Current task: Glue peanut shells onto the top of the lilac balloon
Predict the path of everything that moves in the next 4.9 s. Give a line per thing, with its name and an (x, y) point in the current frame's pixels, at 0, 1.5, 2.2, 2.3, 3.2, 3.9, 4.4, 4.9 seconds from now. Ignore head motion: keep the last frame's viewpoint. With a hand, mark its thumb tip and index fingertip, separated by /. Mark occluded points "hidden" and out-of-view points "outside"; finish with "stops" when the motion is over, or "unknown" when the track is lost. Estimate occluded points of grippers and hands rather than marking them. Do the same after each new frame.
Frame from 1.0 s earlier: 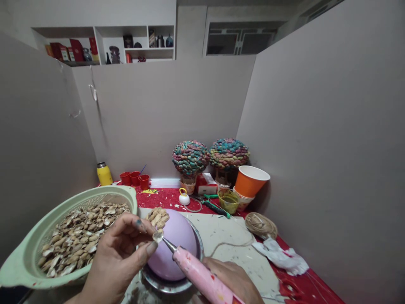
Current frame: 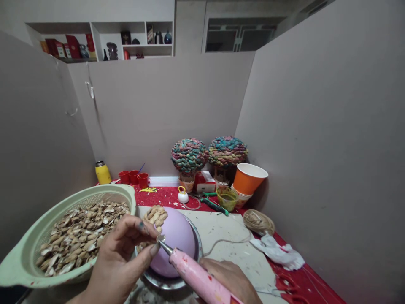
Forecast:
pink hot glue gun: (200, 278) (200, 280) (227, 246) (222, 226) (212, 250) stops
peanut shell half: (160, 239) (156, 234) (135, 217) (133, 213) hidden hidden hidden hidden
left hand: (155, 243)/(148, 236) (151, 239)/(141, 232) (129, 222)/(115, 210) (129, 217)/(115, 208) (143, 233)/(151, 241) (144, 249)/(161, 252) (150, 246)/(165, 246) (148, 244)/(145, 214)
right hand: (186, 289)/(202, 294) (189, 282)/(206, 302) (201, 249)/(195, 245) (205, 232)/(209, 238) (178, 205)/(173, 203) (167, 203)/(160, 205) (168, 205)/(160, 208) (173, 206)/(165, 208)

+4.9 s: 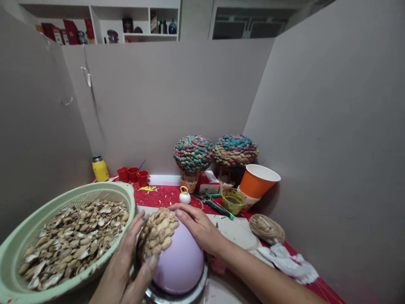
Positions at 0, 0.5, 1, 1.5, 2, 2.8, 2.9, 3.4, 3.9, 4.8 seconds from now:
left hand: (146, 255)/(144, 220) (173, 254)/(163, 216) (174, 254)/(169, 218) (173, 250)/(172, 220) (174, 253)/(172, 221) (170, 251)/(168, 223) (169, 254)/(168, 225) (160, 246)/(157, 216) (164, 243)/(162, 215) (163, 242)/(162, 216)
right hand: (176, 210)/(166, 212) (188, 222)/(178, 217) (180, 238)/(173, 242) (182, 239)/(177, 240) (178, 236)/(179, 239) (192, 218)/(179, 207) (190, 215)/(178, 199) (178, 221)/(167, 205) (177, 224)/(166, 207) (176, 226)/(167, 207)

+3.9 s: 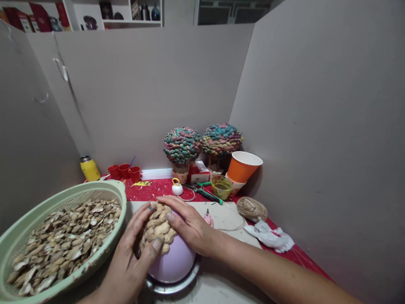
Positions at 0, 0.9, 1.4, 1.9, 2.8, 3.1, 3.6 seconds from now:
lilac balloon partly covered with shells: (168, 244) (171, 243) (168, 243) (168, 243) (168, 242) (167, 244) (161, 248)
left hand: (155, 234)/(153, 208) (155, 234)/(153, 209) (155, 233)/(152, 210) (157, 236)/(153, 212) (157, 234)/(154, 211) (145, 234)/(155, 212) (143, 232)/(157, 211)
right hand: (166, 215)/(157, 201) (166, 217)/(157, 200) (174, 241)/(168, 241) (174, 243)/(167, 243) (174, 242)/(167, 241) (184, 255)/(168, 229) (173, 285)/(155, 242)

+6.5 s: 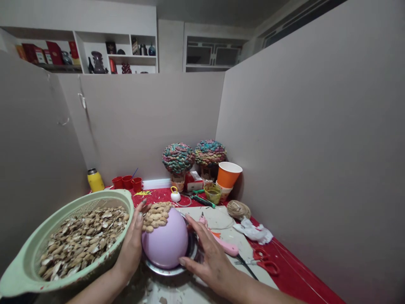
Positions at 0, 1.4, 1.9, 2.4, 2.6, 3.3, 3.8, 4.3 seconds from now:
pink hot glue gun: (221, 244) (221, 244) (221, 244) (221, 244) (221, 244) (221, 244) (205, 233) (238, 205)
lilac balloon partly covered with shells: (165, 236) (168, 230) (168, 234) (168, 231) stops
right hand: (181, 258)/(186, 217) (176, 247)/(185, 201) (173, 261)/(184, 210) (177, 253)/(185, 206) (176, 249)/(185, 207) (210, 231)/(205, 213) (213, 241)/(208, 235) (243, 214)/(236, 212)

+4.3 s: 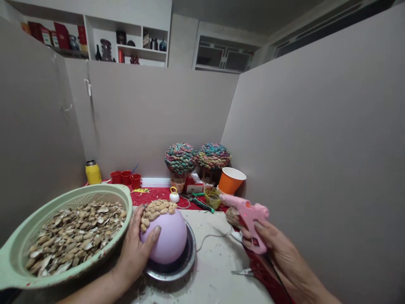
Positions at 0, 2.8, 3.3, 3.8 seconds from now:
pink hot glue gun: (247, 215) (222, 237) (216, 237) (221, 239)
lilac balloon partly covered with shells: (164, 232) (175, 228) stops
peanut shell half: hidden hidden (193, 263) (195, 250)
left hand: (154, 225)/(142, 208) (143, 215)/(142, 220) (195, 246)/(188, 243) (200, 257)/(188, 246)
right hand: (247, 224)/(238, 220) (203, 251)/(194, 248) (198, 257)/(193, 262) (202, 253)/(200, 269)

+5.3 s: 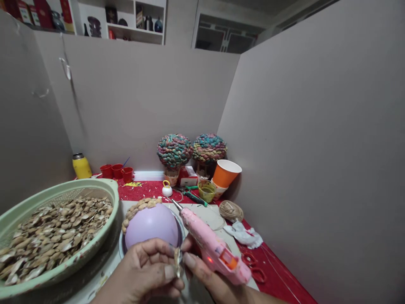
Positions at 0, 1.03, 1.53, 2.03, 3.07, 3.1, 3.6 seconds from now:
pink hot glue gun: (212, 245) (208, 252) (210, 253) (194, 262) stops
peanut shell half: (178, 261) (182, 279) (158, 241) (151, 230) (152, 233) stops
left hand: (181, 267)/(179, 259) (181, 278)/(173, 268) (160, 240)/(154, 232) (154, 232)/(145, 226) (154, 236)/(147, 228) (154, 237)/(147, 228) (152, 234)/(147, 228)
right hand: (186, 255)/(178, 255) (184, 266)/(180, 260) (191, 271)/(185, 267) (185, 268)/(191, 278) unknown

